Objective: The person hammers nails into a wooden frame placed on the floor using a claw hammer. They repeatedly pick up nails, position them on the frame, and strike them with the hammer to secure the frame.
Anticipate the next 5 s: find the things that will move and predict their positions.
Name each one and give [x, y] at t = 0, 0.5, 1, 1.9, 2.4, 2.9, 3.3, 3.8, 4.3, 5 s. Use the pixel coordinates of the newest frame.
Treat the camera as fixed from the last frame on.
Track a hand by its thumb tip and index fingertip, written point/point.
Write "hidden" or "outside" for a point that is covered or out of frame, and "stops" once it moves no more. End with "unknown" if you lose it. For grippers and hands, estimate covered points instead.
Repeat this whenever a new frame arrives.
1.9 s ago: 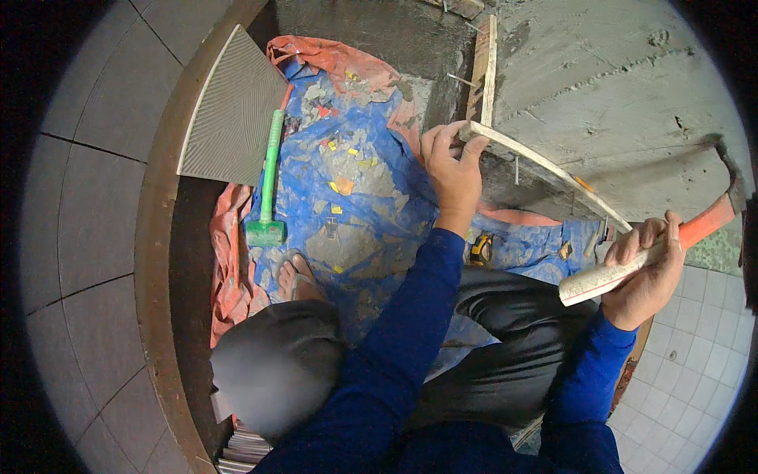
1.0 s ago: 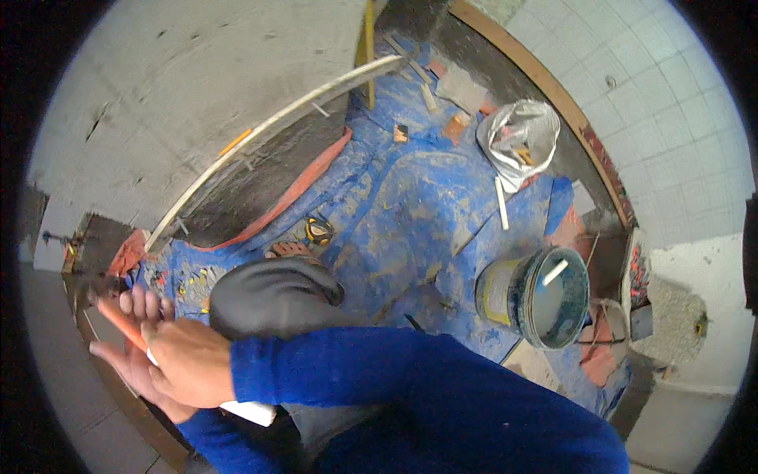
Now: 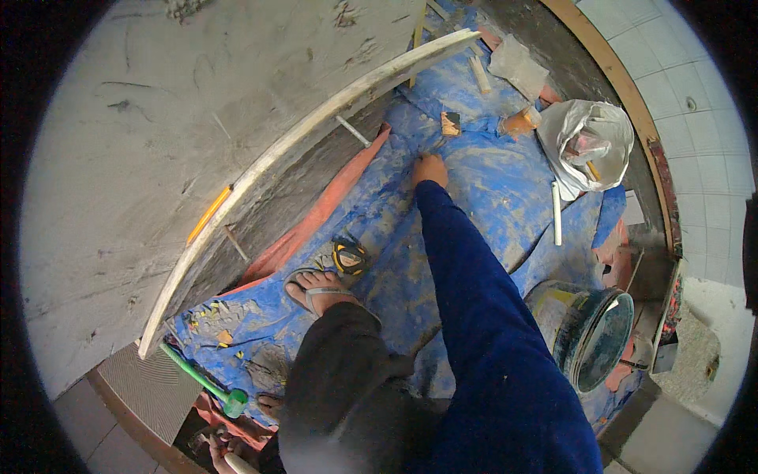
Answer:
claw hammer with orange and white handle: [227, 456] [228, 445] [230, 435] [247, 447] outside outside [143, 466] [174, 356] [251, 351] [265, 365]
steel nail: hidden hidden hidden hidden outside [177, 431] [164, 335] [170, 325] stops
left hand: [212, 437]/[221, 426] [213, 422]/[225, 416] [215, 415]/[228, 416] [237, 434]/[224, 425] outside/[252, 472] [176, 435]/[178, 424] [173, 344]/[173, 331] [174, 330]/[179, 319] [167, 324]/[176, 323] [166, 323]/[175, 320]
right hand: [423, 160]/[421, 161] [436, 148]/[443, 148] [442, 145]/[455, 151] [437, 177]/[435, 180] outside [182, 456]/[209, 448] [178, 473]/[165, 439] [217, 397]/[198, 345] [269, 355]/[254, 332] [274, 365]/[252, 337]

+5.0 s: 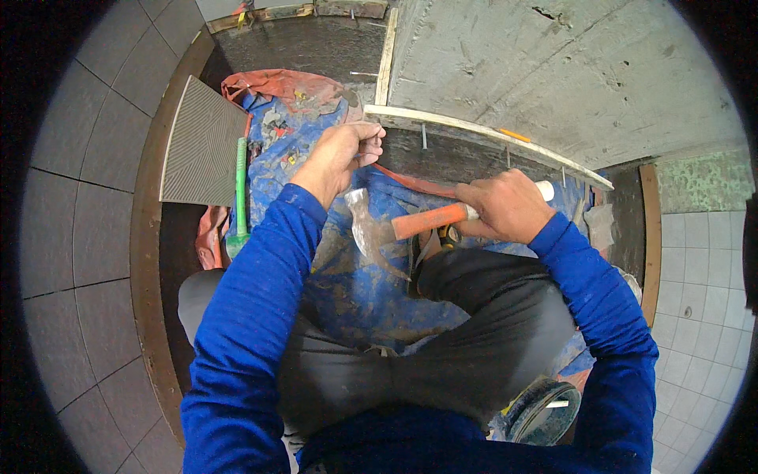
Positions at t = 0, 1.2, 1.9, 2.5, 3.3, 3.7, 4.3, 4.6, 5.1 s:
claw hammer with orange and white handle: [443, 217] [450, 187] [448, 199] [448, 186] [439, 218] [441, 220] [449, 186] [452, 190] [457, 189]
left hand: [376, 126]/[382, 133] [371, 93]/[365, 102] [378, 122]/[381, 132] [379, 121]/[383, 130] [380, 117]/[382, 127] [380, 117]/[383, 127] [373, 90]/[369, 103] [384, 96]/[380, 104] [387, 85]/[389, 96]
right hand: [460, 220]/[463, 195] [465, 201]/[476, 184] [453, 215]/[471, 192] [451, 209]/[467, 188] [446, 226]/[457, 199] [451, 210]/[467, 187] [454, 201]/[471, 181] stops

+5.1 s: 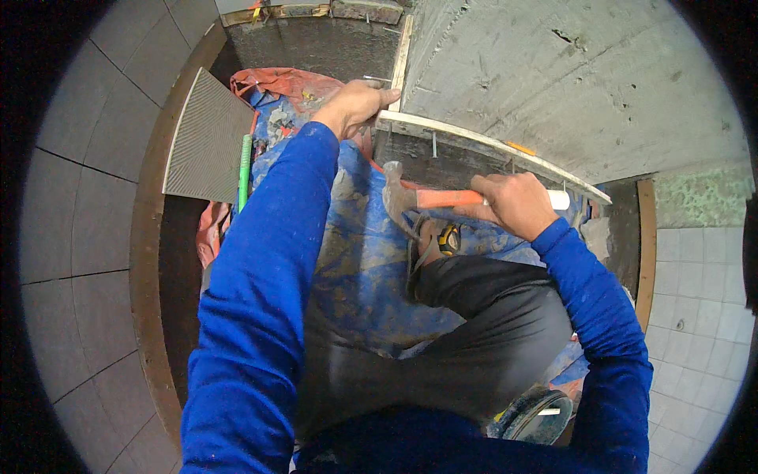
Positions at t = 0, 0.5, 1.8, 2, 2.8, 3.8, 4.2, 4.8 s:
claw hammer with orange and white handle: [463, 198] [448, 220] [449, 196] [447, 211] [449, 199] [449, 228] [449, 226] [457, 183]
right hand: [462, 213]/[480, 194] [455, 228]/[469, 203] [454, 207]/[474, 190] [452, 225]/[473, 204] [451, 216]/[471, 193] [457, 225]/[467, 201] [458, 229]/[469, 206] [460, 198]/[479, 182]

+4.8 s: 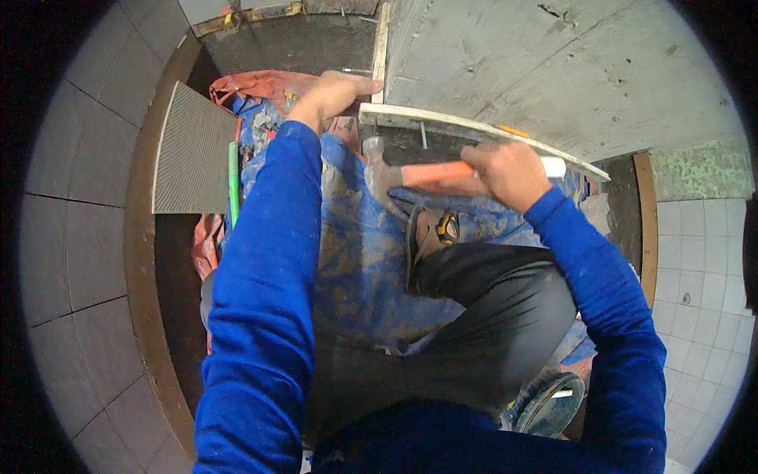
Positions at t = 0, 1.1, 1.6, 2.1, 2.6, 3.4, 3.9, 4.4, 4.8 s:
claw hammer with orange and white handle: [450, 172] [450, 192] [458, 170] [437, 185] [444, 214] [442, 217] [459, 157] [456, 161] [445, 156]
right hand: [454, 188]/[473, 169] [453, 200]/[475, 179] [454, 188]/[472, 169] [439, 203]/[458, 181] [454, 220]/[465, 198] [451, 211]/[463, 186] [453, 182]/[478, 163] [458, 170]/[478, 159] [455, 167]/[466, 158]

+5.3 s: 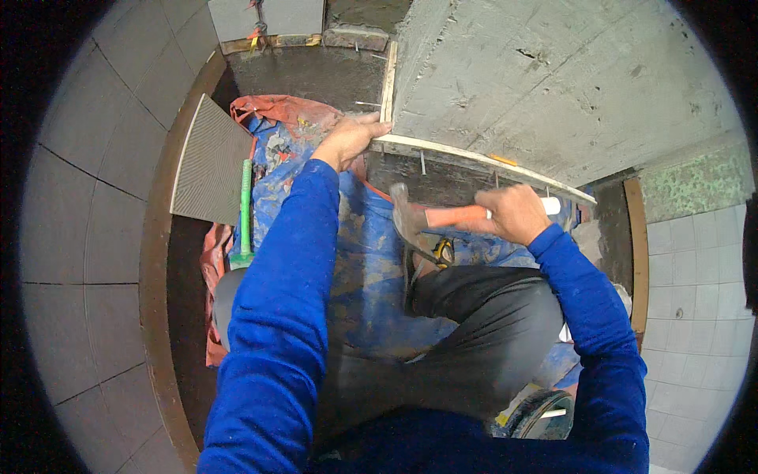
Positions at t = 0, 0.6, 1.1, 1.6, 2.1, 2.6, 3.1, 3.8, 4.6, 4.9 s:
claw hammer with orange and white handle: [467, 214] [480, 246] [484, 234] [470, 198] [433, 182] [469, 115] [333, 21] [349, 22] [333, 4] [356, 16]
left hand: [391, 125]/[388, 121] [388, 125]/[389, 127] [386, 132]/[381, 119] [389, 121]/[387, 121] [364, 92]/[370, 104] [398, 80]/[402, 74] [404, 85]/[405, 80] [407, 84]/[405, 84] [406, 81]/[409, 93] [409, 80]/[411, 87]
right hand: [464, 225]/[484, 208] [488, 239]/[499, 223] [478, 248]/[493, 222] [468, 222]/[487, 219] [434, 201]/[447, 190] [441, 136]/[448, 143] [335, 34]/[349, 25] [353, 24]/[353, 22] [344, 10]/outside [364, 19]/[372, 9]

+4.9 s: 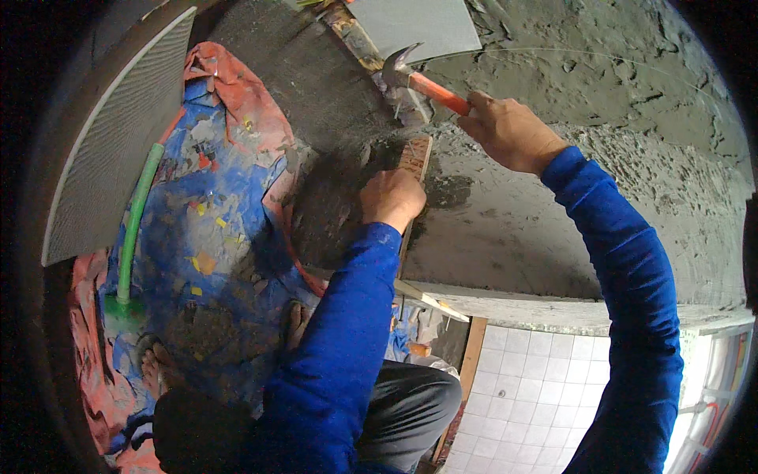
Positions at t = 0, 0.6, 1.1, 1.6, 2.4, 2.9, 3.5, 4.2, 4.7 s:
claw hammer with orange and white handle: [452, 102] [460, 18] [465, 8] [454, 33] [581, 272] [537, 304] [525, 324] [476, 300] [477, 281]
left hand: [414, 186]/[403, 186] [415, 187]/[400, 185] [420, 187]/[398, 185] [419, 188]/[397, 186] [413, 188]/[381, 191] [406, 189]/[379, 193] [401, 184]/[377, 189] [343, 91]/[343, 108] [349, 67]/[354, 75]
right hand: [461, 122]/[470, 111] [455, 65]/[471, 64] [451, 43]/[466, 35] [464, 60]/[470, 49] [561, 276]/[542, 275] [509, 313]/[500, 308] [496, 341]/[489, 333] [454, 322]/[450, 303] [455, 307]/[452, 288]

